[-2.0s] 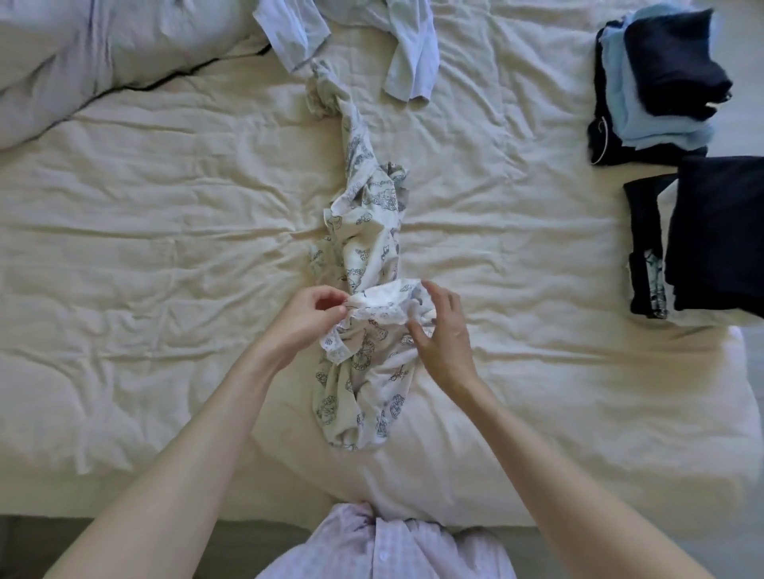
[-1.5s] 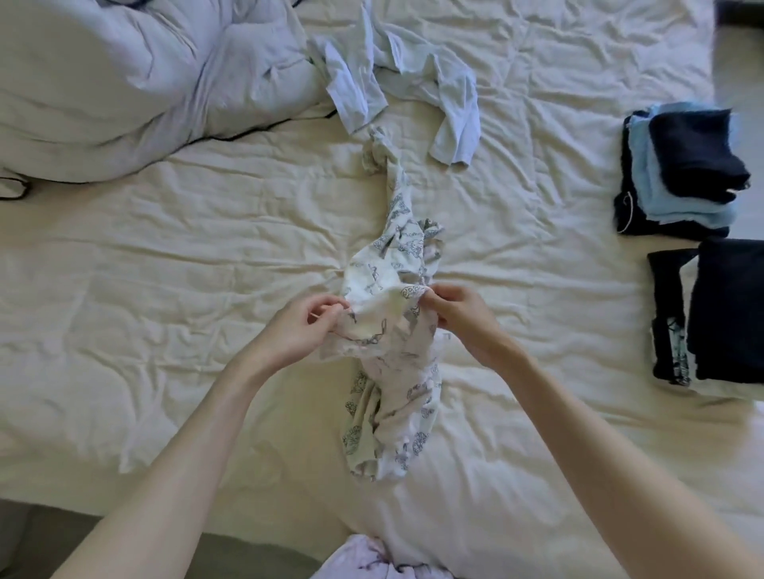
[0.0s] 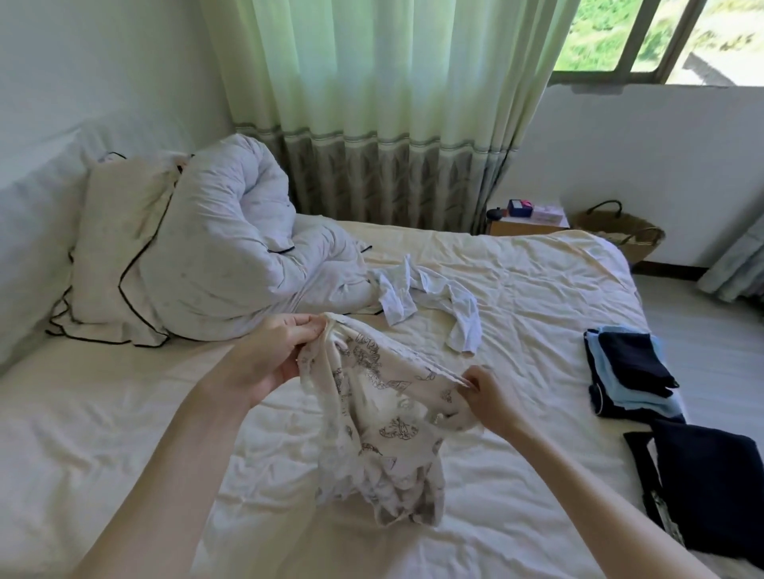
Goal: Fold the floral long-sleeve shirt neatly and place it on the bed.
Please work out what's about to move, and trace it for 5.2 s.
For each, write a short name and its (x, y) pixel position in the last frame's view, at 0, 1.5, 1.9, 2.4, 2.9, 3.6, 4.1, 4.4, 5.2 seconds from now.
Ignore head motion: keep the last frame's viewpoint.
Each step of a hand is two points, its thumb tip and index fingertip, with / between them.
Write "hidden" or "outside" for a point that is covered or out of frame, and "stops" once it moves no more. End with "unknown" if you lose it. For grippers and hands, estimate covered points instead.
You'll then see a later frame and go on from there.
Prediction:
white floral long-sleeve shirt: (384, 424) (395, 413) (384, 355) (332, 418) (282, 471) outside outside outside outside
left hand: (329, 324)/(348, 339) (315, 345)/(314, 352) (297, 229)/(311, 244) (230, 275)/(247, 275) (145, 305)/(178, 331) outside unknown
right hand: (463, 386)/(465, 393) (469, 339)/(484, 349) (486, 228)/(484, 235) (438, 240)/(432, 257) (381, 278)/(366, 290) (311, 537)/(266, 501) outside outside outside/(36, 433)

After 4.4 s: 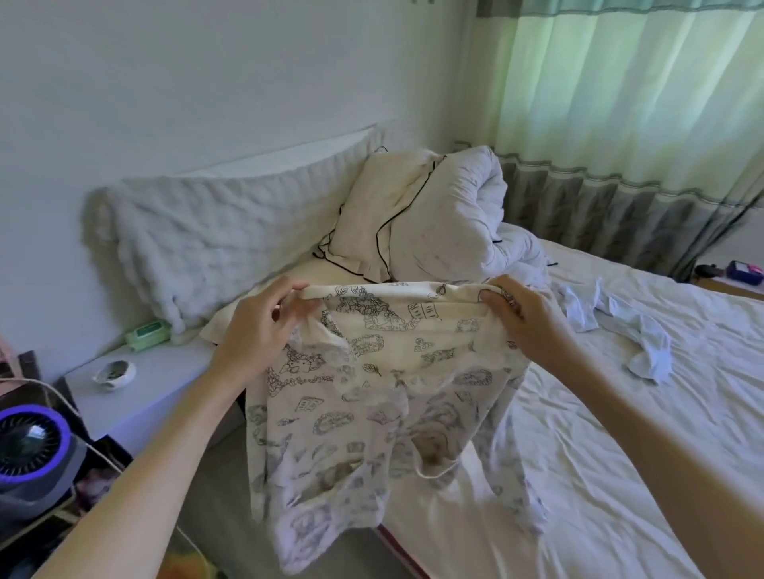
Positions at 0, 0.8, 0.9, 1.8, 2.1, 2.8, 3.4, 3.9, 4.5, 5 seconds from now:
white floral long-sleeve shirt: (388, 412) (400, 378) (400, 376) (394, 393) (396, 388) (401, 382) (402, 382) (404, 386) (402, 383) (392, 382)
left hand: (317, 300)/(315, 295) (344, 255)/(340, 257) (352, 270)/(347, 271) (401, 416)/(396, 393) (406, 424)/(396, 396) (408, 443)/(419, 423) (410, 463)/(427, 444) (409, 480)/(429, 459) (380, 434)/(391, 423) (314, 374)/(313, 378)
right hand: (484, 292)/(485, 298) (453, 246)/(464, 259) (442, 262)/(450, 274) (465, 404)/(463, 412) (471, 410)/(471, 409) (456, 423)/(463, 439) (461, 471)/(462, 477) (477, 504)/(481, 513) (435, 449)/(441, 438) (363, 416)/(371, 401)

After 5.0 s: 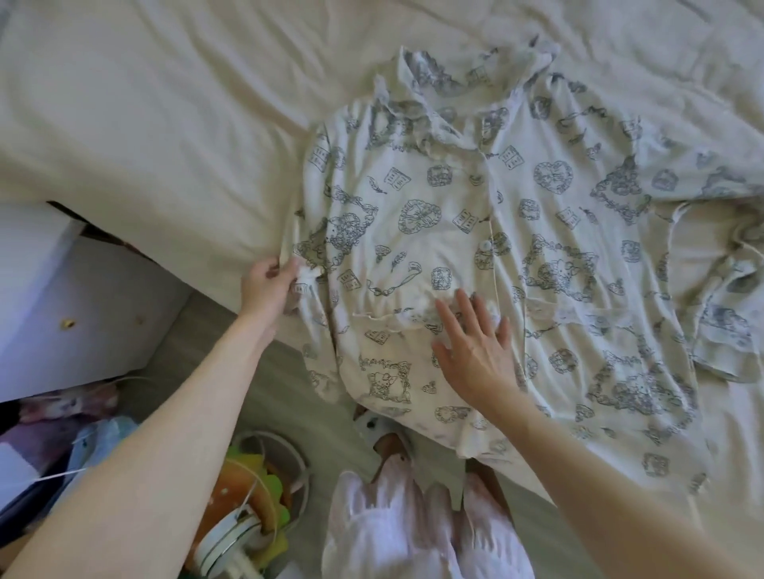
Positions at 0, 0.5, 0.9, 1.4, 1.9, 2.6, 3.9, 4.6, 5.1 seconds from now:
white floral long-sleeve shirt: (495, 257) (486, 250) (483, 261) (479, 263) (477, 265) (494, 256) (491, 264) (501, 268) (498, 260)
left hand: (296, 255)/(298, 260) (202, 196)/(193, 194) (361, 315)/(358, 309) (357, 438)/(358, 429) (244, 292)/(193, 278) (440, 283)/(456, 277) (472, 304)/(456, 313) (508, 316)/(499, 310) (520, 286)/(525, 295)
right hand: (435, 336)/(441, 293) (430, 323)/(437, 287) (430, 351)/(433, 311) (422, 384)/(421, 341) (400, 331)/(401, 289) (522, 272)/(503, 279) (550, 296)/(551, 307) (705, 325)/(698, 331) (612, 378)/(609, 339)

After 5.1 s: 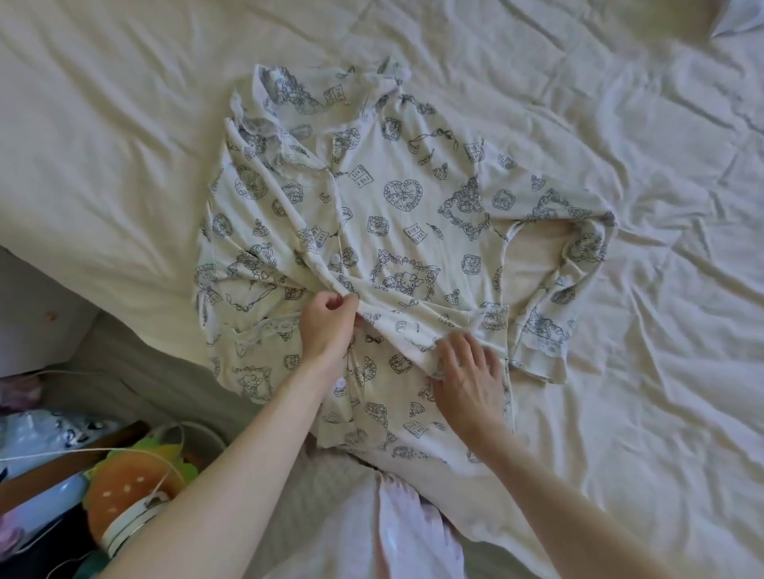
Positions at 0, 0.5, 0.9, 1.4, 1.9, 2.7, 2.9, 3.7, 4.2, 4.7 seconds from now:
white floral long-sleeve shirt: (364, 269) (369, 268) (369, 274) (366, 262) (336, 255) (349, 266) (349, 266) (349, 266) (354, 265) (348, 272)
left hand: (349, 299)/(352, 307) (398, 252)/(406, 247) (239, 283)/(241, 275) (234, 281)/(228, 274) (164, 273)/(159, 262) (153, 298)/(152, 275) (243, 302)/(247, 280) (414, 358)/(421, 320) (513, 378)/(506, 304) (320, 261)/(325, 278)
right hand: (438, 380)/(442, 345) (516, 311)/(518, 306) (449, 269)/(460, 252) (257, 138)/(275, 138) (188, 119)/(200, 127) (344, 311)/(352, 272) (384, 330)/(396, 292) (524, 366)/(528, 346) (540, 328)/(546, 337) (497, 302)/(486, 305)

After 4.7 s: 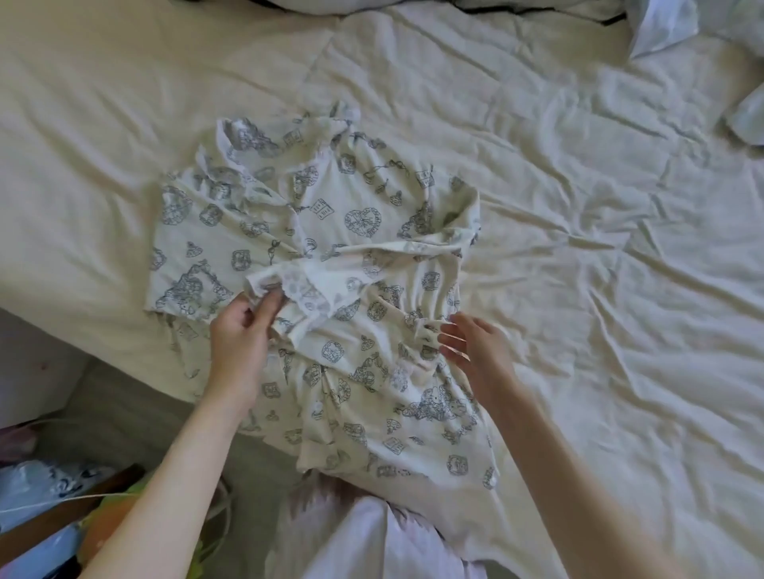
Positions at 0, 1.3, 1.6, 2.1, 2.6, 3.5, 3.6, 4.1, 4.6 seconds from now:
white floral long-sleeve shirt: (322, 298) (305, 304) (318, 301) (312, 302) (318, 301) (325, 291) (323, 291) (324, 302) (333, 300)
left hand: (278, 291)/(284, 306) (418, 204)/(410, 193) (421, 156)/(422, 163) (416, 214)/(395, 191) (398, 159)/(399, 165) (419, 139)/(418, 150) (418, 144)/(413, 149) (296, 308)/(284, 289) (242, 258)/(241, 272)
right hand: (454, 315)/(444, 319) (430, 254)/(419, 273) (449, 250)/(448, 248) (422, 259)/(413, 264) (450, 254)/(446, 253) (463, 249)/(458, 247) (459, 249)/(452, 250) (356, 287)/(351, 287) (257, 312)/(262, 320)

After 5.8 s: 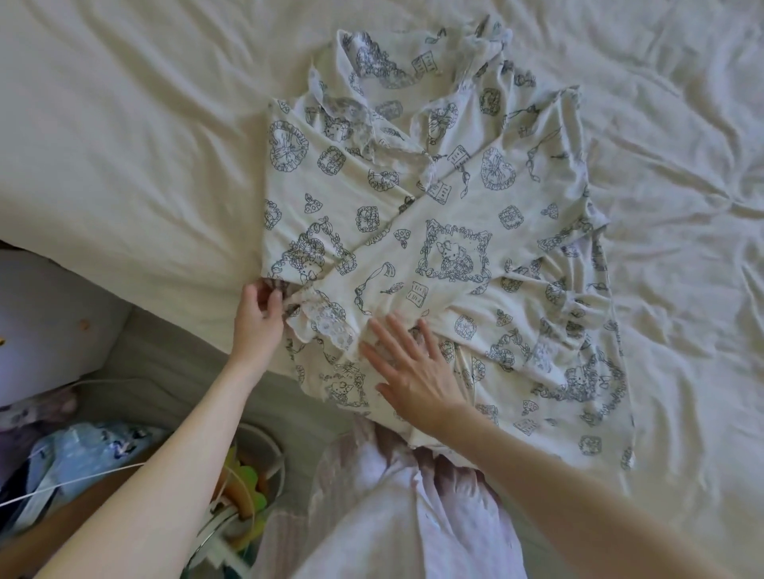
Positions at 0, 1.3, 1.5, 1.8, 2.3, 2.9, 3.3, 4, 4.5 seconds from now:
white floral long-sleeve shirt: (442, 257) (432, 283) (440, 299) (459, 310) (444, 198) (420, 149) stops
left hand: (274, 288)/(273, 283) (335, 517)/(329, 501) (326, 527)/(327, 520) (278, 481)/(278, 470) (189, 167)/(184, 163) (233, 83)/(230, 72) (401, 224)/(402, 195) (350, 41)/outside (314, 238)/(299, 216)
right hand: (374, 379)/(358, 335) (606, 452)/(601, 450) (626, 459)/(629, 468) (693, 409)/(697, 413) (711, 109)/(712, 107) (617, 36)/(605, 30) (428, 209)/(418, 184) (476, 47)/(487, 6) (431, 242)/(427, 215)

